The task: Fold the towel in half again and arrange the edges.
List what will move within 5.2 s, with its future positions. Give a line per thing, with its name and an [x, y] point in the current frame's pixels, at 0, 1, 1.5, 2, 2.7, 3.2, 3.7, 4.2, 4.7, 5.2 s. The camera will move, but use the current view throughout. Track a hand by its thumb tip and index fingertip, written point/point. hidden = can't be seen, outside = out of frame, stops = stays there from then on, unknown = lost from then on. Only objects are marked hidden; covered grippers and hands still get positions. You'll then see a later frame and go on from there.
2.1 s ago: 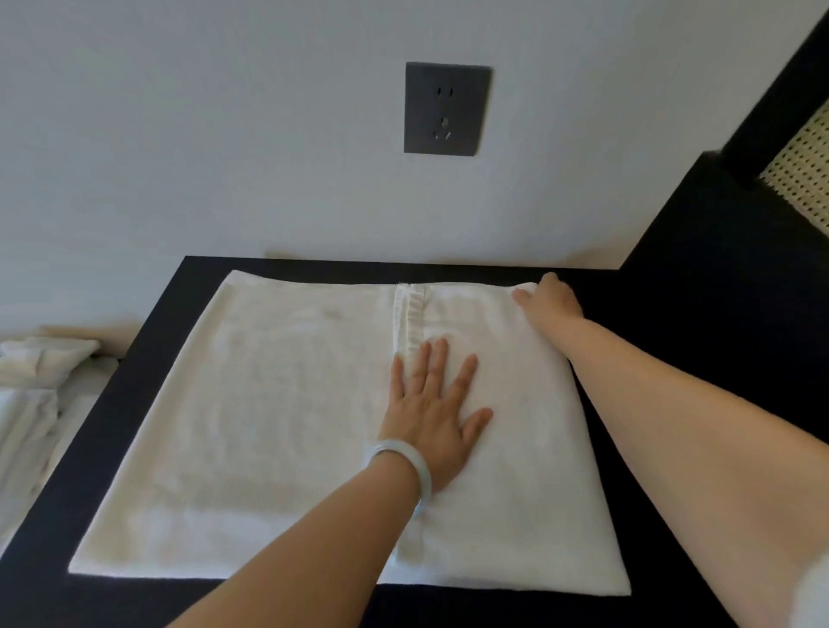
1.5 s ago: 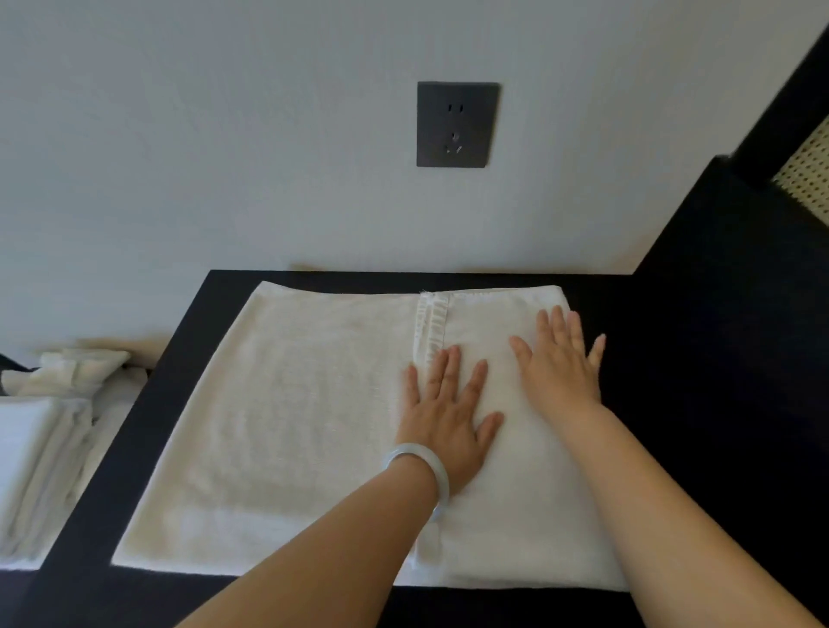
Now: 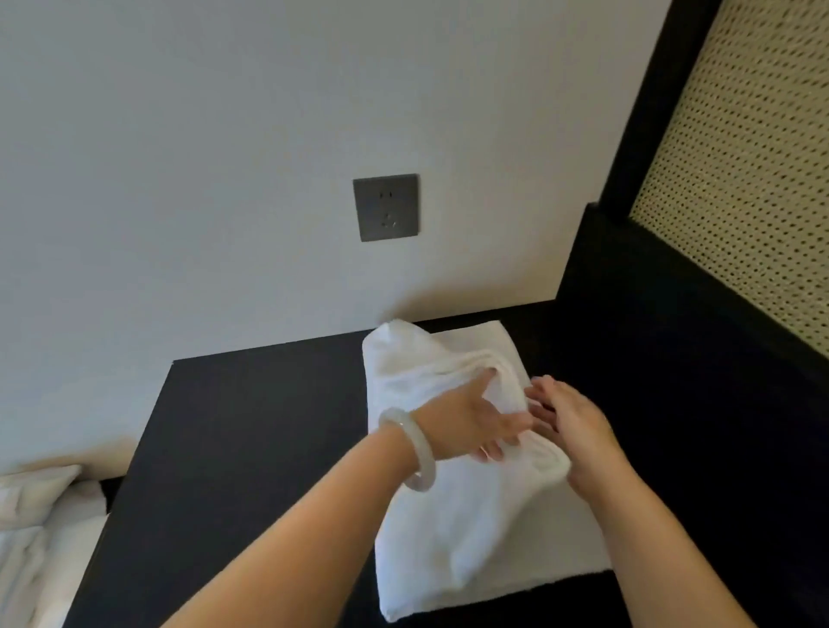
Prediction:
thick folded white towel: [466, 479] [375, 519] [369, 513] [367, 514] [349, 526] [363, 506] [359, 495] [340, 489] stops
left hand: [531, 420]/[503, 383] [310, 541]/[314, 478] [247, 444]/[244, 421] [246, 445]/[246, 429] [204, 448]/[197, 448] [229, 418]/[227, 427] [229, 414]/[224, 399] [314, 440]/[301, 398] [406, 456]/[406, 406] [432, 470]/[434, 421]
right hand: [535, 380]/[525, 382] [373, 428]/[348, 402] [459, 409]/[465, 401] [467, 395]/[468, 399] [461, 389]/[468, 393] [471, 384]/[469, 390] [467, 373]/[474, 354] [401, 415]/[423, 377] [428, 435]/[439, 386] [454, 449]/[463, 411]

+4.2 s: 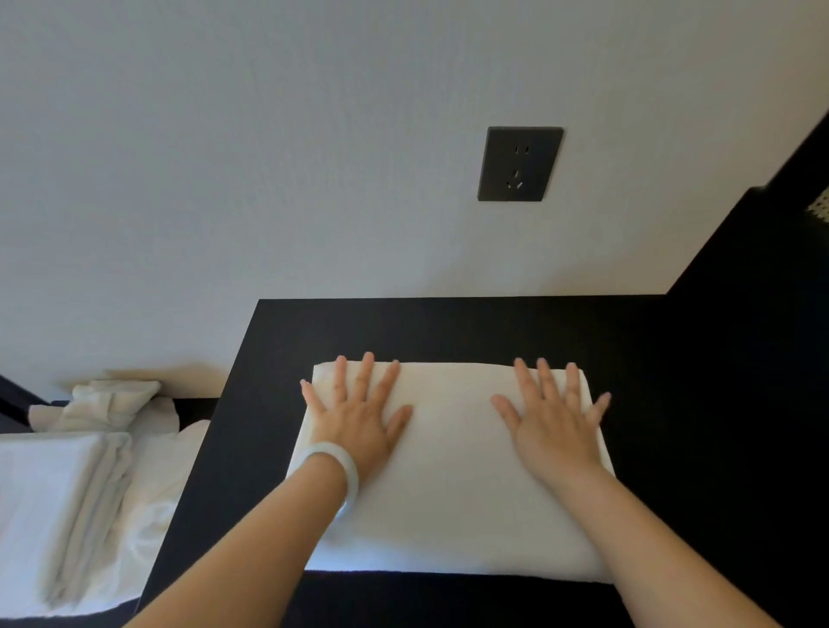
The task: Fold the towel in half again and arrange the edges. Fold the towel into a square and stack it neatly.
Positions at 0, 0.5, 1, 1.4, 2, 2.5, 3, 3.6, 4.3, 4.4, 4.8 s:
thick folded white towel: [453, 464] [453, 464] [453, 464] [453, 464] [453, 464] [453, 464] [453, 464] [458, 470] outside outside outside
left hand: [404, 403]/[392, 358] [517, 442]/[513, 388] [535, 460]/[537, 408] [500, 525]/[499, 456] [316, 442]/[298, 396] [381, 400]/[366, 358] [381, 446]/[369, 396] [307, 436]/[301, 466] outside outside outside
right hand: [500, 395]/[520, 358] [537, 423]/[546, 372] [561, 442]/[568, 403] [513, 444]/[523, 405] [466, 435]/[476, 390] [529, 394]/[546, 359] [533, 441]/[545, 390] [563, 427]/[560, 422] [222, 542]/[263, 506] [132, 560]/[163, 532] outside/[45, 496]

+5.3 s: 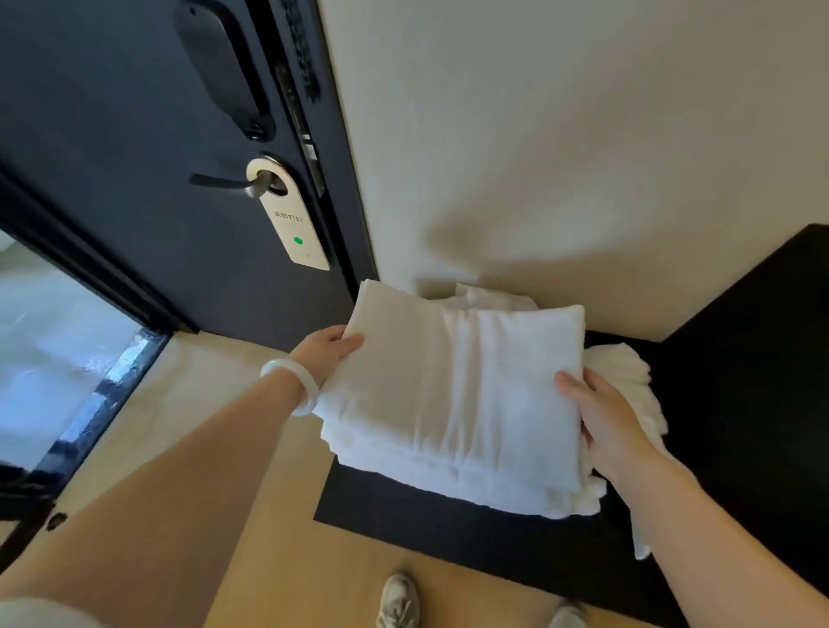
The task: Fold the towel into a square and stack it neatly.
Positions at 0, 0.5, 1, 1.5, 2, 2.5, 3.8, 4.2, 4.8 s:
thick folded white towel: [460, 385] [454, 388] [443, 403] [445, 404] [531, 362] stops
white hand towel: [624, 382] [624, 382] [624, 382] [624, 382] [624, 382] [619, 404] outside outside outside
crumpled white towel: hidden hidden hidden hidden hidden [599, 459] outside outside hidden
left hand: [361, 336]/[366, 338] [361, 379]/[355, 351] [343, 396]/[341, 368] [345, 400]/[343, 370] [511, 403]/[505, 358] [605, 448]/[576, 378] outside outside outside
right hand: [554, 373]/[555, 364] [545, 399]/[560, 390] [542, 416]/[552, 402] [544, 418]/[558, 399] [620, 447]/[646, 426] [609, 432]/[652, 422] outside outside outside

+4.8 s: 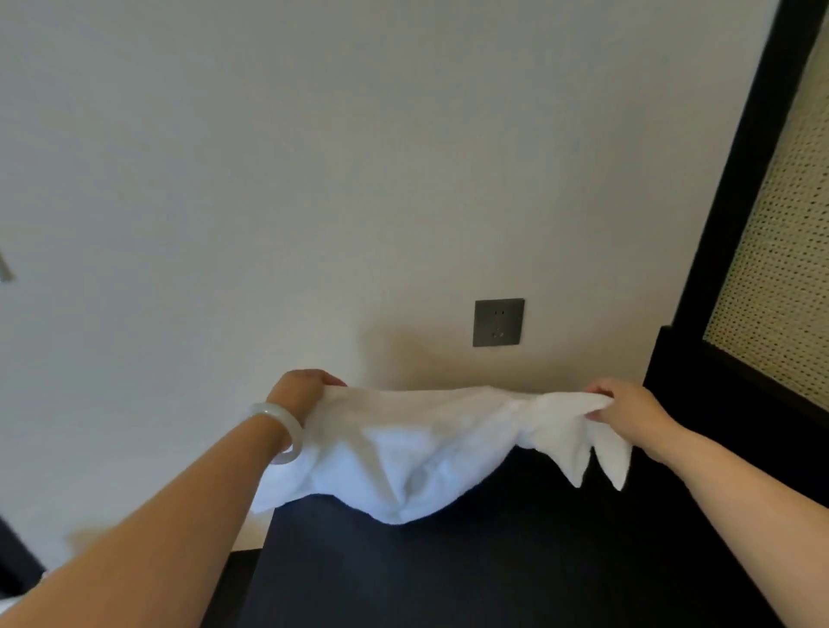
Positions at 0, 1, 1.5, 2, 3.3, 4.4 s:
white hand towel: [434, 440] [467, 452] [459, 502] [529, 481] [548, 526] [518, 358]
left hand: [323, 390]/[346, 392] [322, 417]/[325, 442] [396, 562]/[386, 557] [520, 481]/[507, 512] [432, 521]/[437, 485] [341, 273]/[335, 283]
right hand: [587, 406]/[582, 406] [544, 374]/[552, 374] [511, 481]/[498, 462] [559, 434]/[564, 435] [691, 489]/[708, 479] [651, 285]/[676, 279]

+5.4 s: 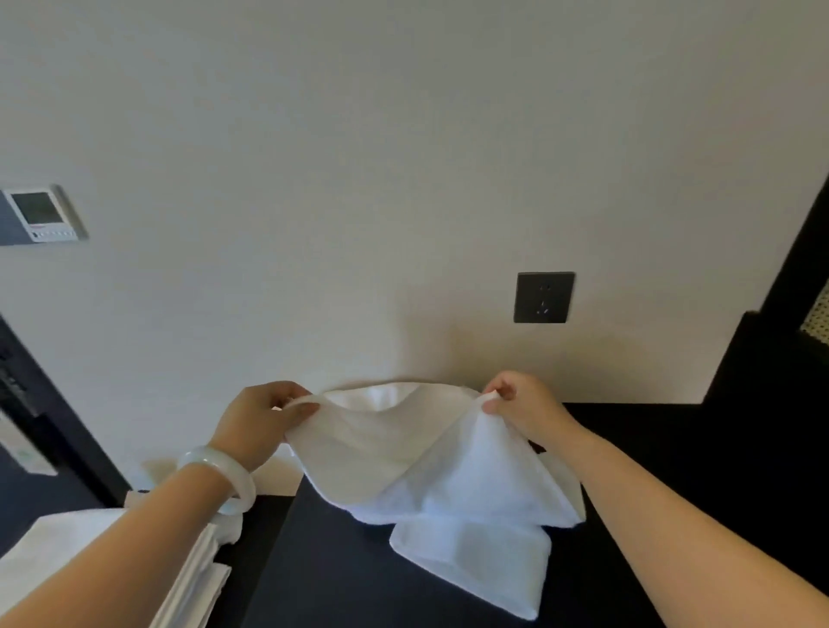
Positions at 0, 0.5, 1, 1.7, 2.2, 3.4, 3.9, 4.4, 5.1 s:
white hand towel: [427, 460] [413, 440] [496, 276] [549, 296] [551, 401] [578, 543] stops
crumpled white towel: [466, 563] [466, 563] [466, 563] [466, 563] [466, 563] [466, 563] [366, 433] [375, 455] [381, 467]
left hand: [310, 403]/[316, 412] [285, 405]/[294, 397] [309, 152]/[318, 145] [374, 143]/[376, 148] [397, 402]/[394, 401] [466, 626]/[458, 548] [452, 495]/[446, 429] [363, 453]/[368, 437] [396, 430]/[373, 394]
right hand: [486, 405]/[484, 402] [462, 396]/[460, 392] [657, 152]/[668, 135] [738, 162]/[747, 144] [729, 450]/[738, 427] [622, 604]/[619, 544] [564, 522]/[561, 487] [601, 530]/[598, 489] [588, 528]/[597, 483]

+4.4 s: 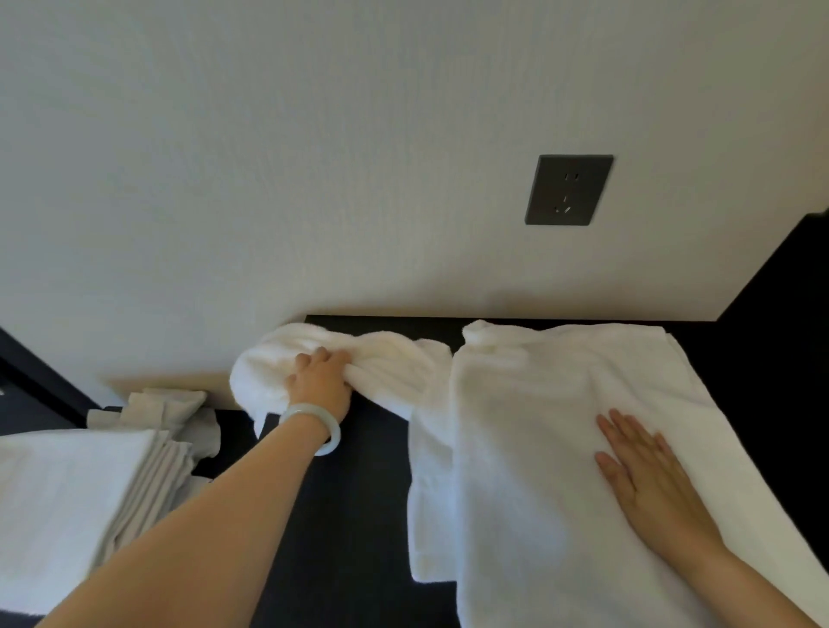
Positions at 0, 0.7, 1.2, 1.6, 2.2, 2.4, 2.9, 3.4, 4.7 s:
white hand towel: [596, 473] [596, 473] [596, 473] [620, 517] [587, 510] [578, 485] [574, 460] [584, 455] [573, 439]
crumpled white towel: [356, 375] [364, 390] [357, 344] stops
left hand: [342, 375]/[347, 357] [379, 350]/[351, 310] [391, 351]/[353, 320] [527, 504]/[505, 440] [512, 503]/[497, 452] [454, 406]/[453, 373] [454, 375]/[456, 361] [454, 386]/[459, 365] [476, 327]/[462, 336]
right hand: [606, 457]/[603, 413] [591, 453]/[603, 406] [589, 455]/[604, 407] [580, 467]/[598, 420] [662, 474]/[671, 427] [678, 401]/[678, 390] [666, 371]/[677, 376] [681, 368]/[683, 373] [679, 366]/[686, 367]

